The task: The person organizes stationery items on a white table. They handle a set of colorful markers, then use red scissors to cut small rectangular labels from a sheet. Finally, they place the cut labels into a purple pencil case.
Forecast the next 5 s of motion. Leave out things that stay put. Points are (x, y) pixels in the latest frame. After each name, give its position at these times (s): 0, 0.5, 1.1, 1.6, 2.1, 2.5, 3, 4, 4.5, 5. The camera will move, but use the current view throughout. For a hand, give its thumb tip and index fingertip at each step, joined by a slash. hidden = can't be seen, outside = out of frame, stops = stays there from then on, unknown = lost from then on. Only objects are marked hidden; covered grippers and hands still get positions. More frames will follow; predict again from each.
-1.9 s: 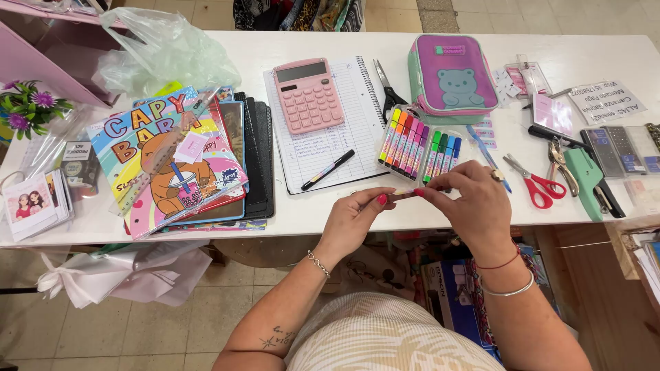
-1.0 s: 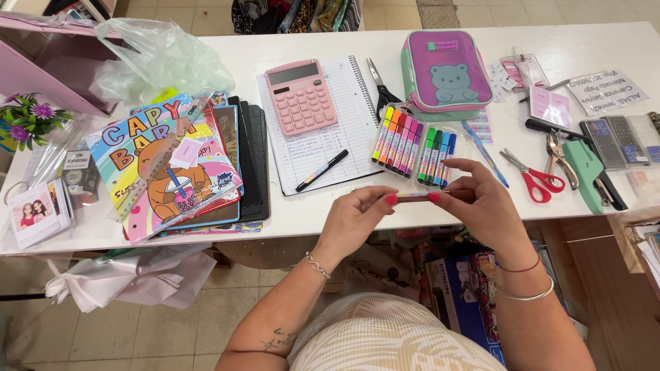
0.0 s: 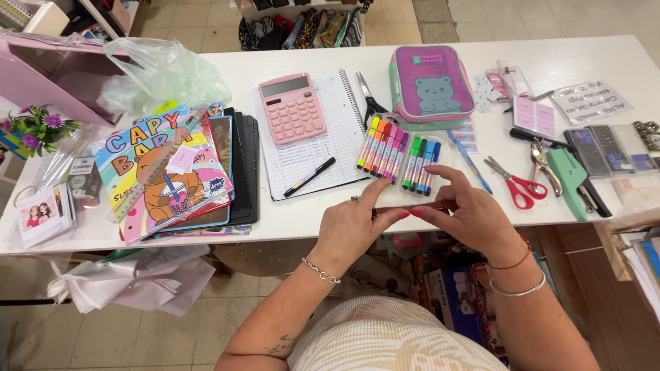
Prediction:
brown marker: (412, 208) (442, 208) (475, 217) (473, 217) (448, 193) (444, 174) (438, 174) stops
left hand: (403, 214)/(389, 179) (428, 216)/(423, 184) (469, 227)/(453, 213) (460, 223)/(457, 218) (432, 203)/(435, 204) (429, 197)/(427, 188) (429, 202)/(434, 194) (423, 199)/(424, 178) (431, 205)/(430, 197) (400, 244)/(398, 244)
right hand: (419, 208)/(431, 171) (453, 213)/(457, 174) (477, 224)/(477, 205) (481, 211)/(476, 216) (460, 185)/(463, 162) (446, 152)/(451, 139) (437, 158)/(443, 149) (444, 153)/(444, 145) (450, 178)/(447, 170) (431, 212)/(429, 209)

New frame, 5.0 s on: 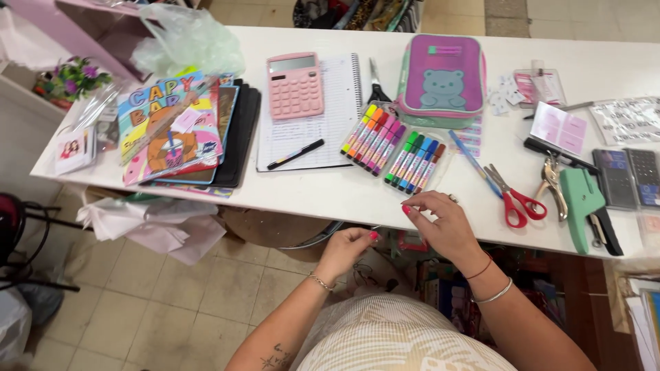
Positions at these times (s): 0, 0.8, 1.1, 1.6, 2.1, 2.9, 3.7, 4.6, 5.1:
black marker: (296, 155) (296, 155) (296, 155) (296, 155) (303, 152) (313, 168) (322, 173) (330, 164) (327, 160)
small name sticker: hidden hidden hidden hidden (301, 195) (307, 165) (317, 169) (316, 169) (311, 166)
left hand: (375, 238)/(376, 238) (307, 226)/(306, 232) (278, 223)/(276, 229) (267, 173)/(261, 170) (281, 161)/(281, 157) (293, 176)/(302, 163) (301, 181)/(309, 166) (303, 181)/(308, 165) (299, 178)/(304, 162)
right hand: (405, 210)/(404, 206) (322, 217)/(315, 202) (296, 221)/(299, 210) (320, 187)/(315, 180) (320, 197)/(322, 188) (319, 166)/(328, 160) (333, 168)/(341, 162) (332, 162)/(341, 158) (327, 157)/(348, 133)

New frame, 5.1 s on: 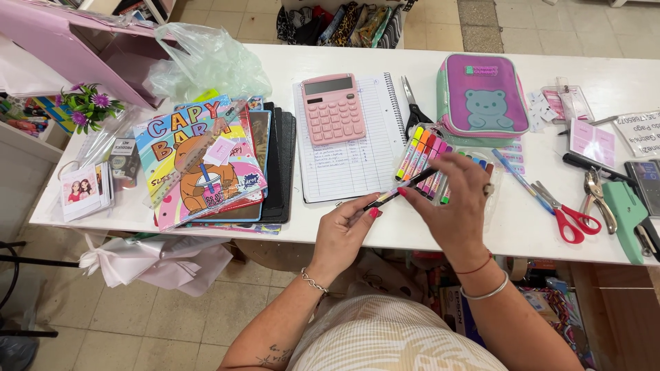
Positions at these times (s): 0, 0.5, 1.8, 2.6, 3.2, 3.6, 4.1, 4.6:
black marker: (399, 190) (407, 196) (408, 204) (410, 211) (415, 216) (423, 221) (462, 231) (474, 218)
small name sticker: (387, 198) (391, 201) (401, 204) (399, 209) (412, 214) (419, 222) hidden hidden
left hand: (373, 211)/(376, 193) (393, 209)/(371, 185) (395, 209)/(377, 190) (380, 202)/(380, 192) (403, 222)/(409, 209) (410, 226)/(416, 216) (448, 234)/(454, 224) (437, 231)/(442, 218)
right hand: (403, 187)/(431, 163) (405, 200)/(435, 156) (410, 208)/(424, 197) (426, 206)/(419, 199) (425, 209)/(419, 211) (422, 226)/(423, 213) (477, 238)/(473, 226) (519, 262)/(505, 264)

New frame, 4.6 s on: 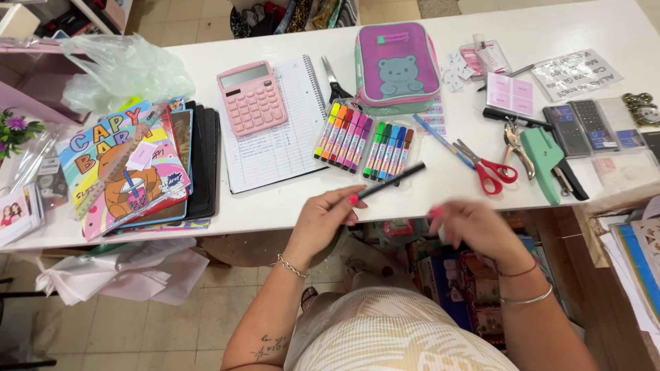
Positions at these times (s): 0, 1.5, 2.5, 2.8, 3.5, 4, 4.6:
black marker: (390, 182) (342, 217) (356, 205) (359, 203) (370, 193) (367, 187) (373, 198)
left hand: (353, 199)/(360, 187) (318, 221)/(336, 214) (334, 209)/(351, 203) (334, 208)/(351, 202) (334, 204)/(351, 197) (332, 204)/(348, 194) (329, 208)/(348, 201)
right hand: (440, 219)/(429, 223) (352, 228)/(359, 224) (363, 210)/(369, 208) (368, 203)/(376, 203) (370, 197)/(382, 198) (364, 190)/(375, 183) (361, 202)/(411, 153)

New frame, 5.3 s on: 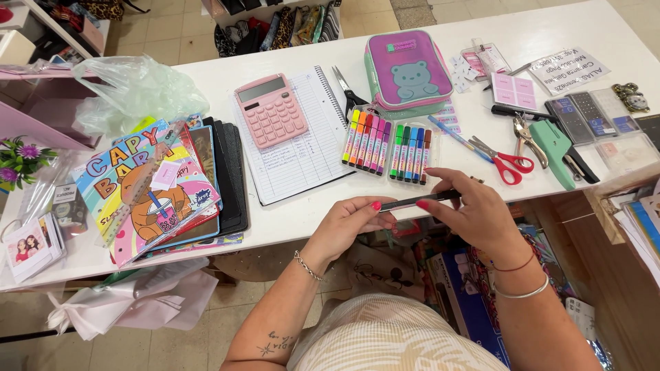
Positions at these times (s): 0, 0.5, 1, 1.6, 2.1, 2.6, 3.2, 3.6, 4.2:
black marker: (418, 201) (415, 198) (432, 185) (442, 172) (448, 163) (460, 161) (438, 151) stops
left hand: (378, 207)/(393, 202) (408, 202)/(389, 194) (413, 194)/(396, 162) (429, 178)/(423, 176) (425, 168)/(427, 160) (441, 175)/(438, 159) (428, 182)/(423, 170) (431, 192)/(431, 184) (432, 190)/(430, 182)
right hand: (424, 203)/(431, 172) (423, 199)/(435, 165) (441, 192)/(449, 158) (439, 180)/(440, 162) (449, 169)/(442, 155) (459, 170)/(459, 155) (440, 148)/(437, 120) (431, 154)/(431, 130) (430, 155)/(430, 136)

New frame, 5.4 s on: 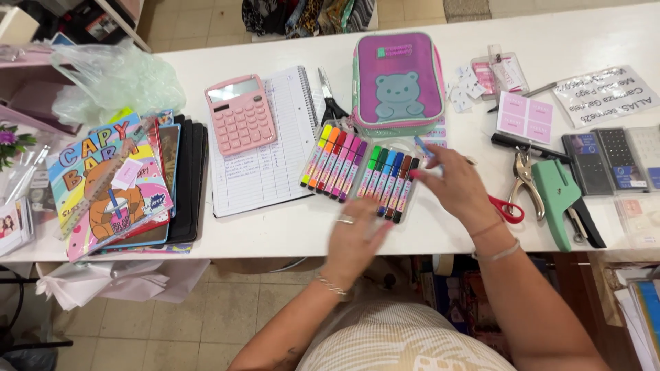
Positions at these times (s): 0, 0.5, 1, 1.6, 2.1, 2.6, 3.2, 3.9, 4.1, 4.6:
clear plastic case of colored markers: (360, 172) (363, 173) (379, 179) (386, 210) (388, 214) (346, 191) (290, 164) stops
blue pen: (423, 147) (423, 147) (423, 147) (423, 147) (423, 147) (423, 147) (423, 147) (423, 144) (435, 142) (440, 141)
sheet of narrow pastel name labels: (435, 138) (435, 138) (435, 138) (435, 138) (435, 138) (435, 138) (435, 138) (433, 135) (431, 139) (414, 164)
left hand: (392, 222)/(384, 206) (316, 182)/(312, 161) (386, 218)/(383, 186) (365, 213)/(365, 192) (367, 217)/(365, 196) (322, 221)/(296, 190) (271, 178)/(264, 157) (429, 185)/(426, 156) (434, 188)/(423, 158) (412, 214)/(406, 190)
right hand: (413, 172)/(425, 149) (402, 203)/(416, 183) (397, 207)/(410, 180) (408, 221)/(409, 192) (410, 222)/(410, 202) (374, 214)/(388, 179) (302, 197)/(321, 177) (450, 181)/(458, 174) (458, 174)/(466, 173) (460, 164)/(467, 160)

